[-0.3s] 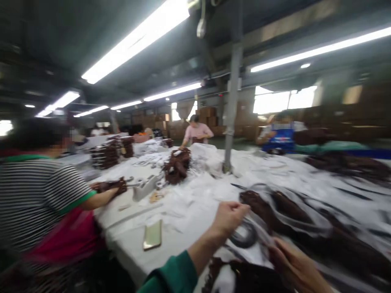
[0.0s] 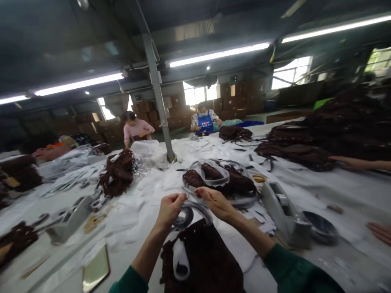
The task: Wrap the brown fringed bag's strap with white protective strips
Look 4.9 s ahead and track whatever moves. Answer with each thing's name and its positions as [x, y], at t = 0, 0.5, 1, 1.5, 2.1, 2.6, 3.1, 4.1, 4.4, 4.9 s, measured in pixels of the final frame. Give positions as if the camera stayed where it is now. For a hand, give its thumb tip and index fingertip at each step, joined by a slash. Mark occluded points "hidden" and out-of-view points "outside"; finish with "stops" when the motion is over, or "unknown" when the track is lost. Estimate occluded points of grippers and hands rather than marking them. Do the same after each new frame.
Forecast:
brown fringed bag: [202, 260] [202, 260] [213, 265] [216, 277] outside stops
strap in white sleeve: [185, 215] [192, 213] [195, 228] [207, 251] [197, 244] [197, 243] [198, 244] [197, 244] stops
white and brown cardboard strip: hidden hidden hidden hidden hidden hidden hidden hidden [231, 239] [202, 250]
left hand: [186, 191]/[187, 200] [185, 190]/[188, 197] [197, 216]/[197, 227] [205, 239]/[206, 249] [194, 237]/[193, 241] [190, 234]/[190, 244] [192, 235]/[190, 244] [191, 236]/[192, 246] [187, 233]/[190, 244] [191, 239]/[192, 241]
right hand: [198, 190]/[196, 199] [192, 211]/[197, 213] [197, 227]/[201, 221] [208, 245]/[212, 243] [245, 217]/[248, 210] [248, 222]/[247, 223] [268, 209]/[265, 212] unknown

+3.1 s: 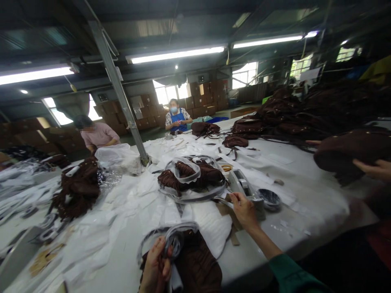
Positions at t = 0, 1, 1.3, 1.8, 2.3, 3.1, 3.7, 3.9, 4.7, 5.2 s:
strap in white sleeve: [173, 243] [172, 242] [171, 240] [173, 239] [179, 238] [179, 245] [175, 252] [174, 252] [174, 254] [182, 261]
white and brown cardboard strip: hidden hidden [203, 228] [177, 247] [169, 233] [167, 240] [172, 244] [174, 245] [175, 250] [185, 260]
left hand: [166, 235]/[166, 245] [165, 237]/[167, 246] [161, 235]/[166, 244] [165, 240]/[167, 241] [171, 240]/[167, 232] [171, 245]/[176, 250] [174, 253]/[181, 255] [174, 244]/[174, 254] [170, 240]/[177, 249] [176, 245]/[182, 259]

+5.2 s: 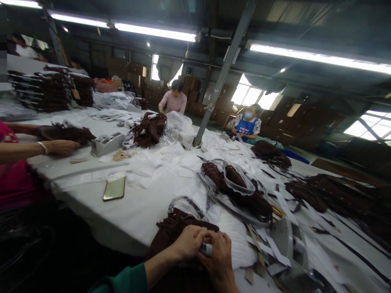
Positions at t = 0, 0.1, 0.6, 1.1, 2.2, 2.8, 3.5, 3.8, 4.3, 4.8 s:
strap in white sleeve: [205, 246] [206, 246] [203, 241] [205, 238] [211, 238] [211, 237] [211, 237] [211, 238] [214, 237] [206, 234]
white and brown cardboard strip: [208, 247] [208, 246] [205, 240] [208, 239] [206, 237] [205, 236] [205, 236] [205, 237] [209, 236] [209, 238]
left hand: [207, 231]/[206, 244] [206, 229]/[201, 241] [208, 227]/[204, 235] [211, 245]/[208, 239] [207, 238]/[202, 233] [208, 238]/[202, 233] [208, 238]/[202, 232] [208, 239]/[202, 232] [208, 240]/[205, 234] [209, 244]/[209, 239]
right hand: [197, 243]/[204, 234] [197, 243]/[204, 239] [211, 245]/[207, 236] [214, 234]/[209, 233] [305, 270]/[311, 262] [316, 272]/[309, 274] outside outside [276, 280]/[271, 284] [212, 241]/[209, 253]

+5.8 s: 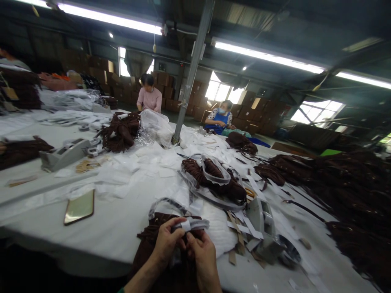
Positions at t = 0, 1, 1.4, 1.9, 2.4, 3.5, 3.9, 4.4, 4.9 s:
brown fringed bag: [171, 267] [171, 267] [171, 267] [171, 267] [173, 249] [166, 251] [165, 242] [164, 246] [169, 236]
strap in white sleeve: [191, 225] [184, 225] [187, 234] [192, 231] [195, 225] [185, 206] [176, 199] [178, 202] [180, 204]
white and brown cardboard strip: [186, 226] [186, 225] [188, 235] [192, 232] hidden hidden hidden hidden hidden
left hand: [184, 228]/[185, 219] [188, 227]/[185, 216] [175, 205]/[173, 197] [172, 187]/[169, 190] [177, 237]/[184, 233] [182, 215]/[181, 211] [180, 203]/[176, 210] [180, 198]/[173, 212] [182, 201]/[180, 208]
right hand: [187, 231]/[189, 228] [190, 225]/[185, 218] [194, 230]/[193, 221] [196, 233]/[203, 217] [200, 215]/[196, 212] [198, 202]/[194, 197] [185, 211]/[180, 201] [183, 209]/[176, 208] [183, 202]/[180, 208]

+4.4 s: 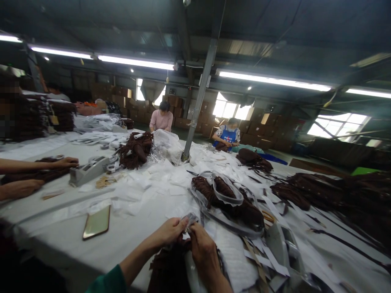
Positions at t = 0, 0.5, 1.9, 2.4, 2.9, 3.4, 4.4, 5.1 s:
brown fringed bag: [174, 273] [179, 262] [183, 275] [188, 278] [185, 275] [187, 278] [185, 285] [192, 283]
strap in white sleeve: [189, 223] [191, 225] [196, 232] [199, 232] [194, 231] [197, 234] [200, 238] [191, 225]
left hand: [190, 218]/[183, 233] [193, 222]/[190, 230] [194, 232]/[188, 236] [198, 237]/[196, 233] [193, 235]/[192, 237] [195, 239]/[194, 242] [197, 242]/[196, 243] [193, 220]/[193, 224]

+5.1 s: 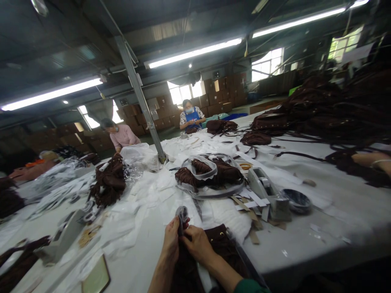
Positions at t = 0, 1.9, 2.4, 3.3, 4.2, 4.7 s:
strap in white sleeve: [182, 218] hidden [183, 224] [180, 226] [182, 226] [187, 228]
white and brown cardboard strip: hidden hidden [238, 207] [229, 205] [179, 225] [179, 224]
right hand: [181, 237]/[181, 241] [217, 198]/[217, 205] [238, 201]/[241, 205] [234, 203]/[232, 204] [182, 225]/[182, 228] [186, 228]/[186, 230]

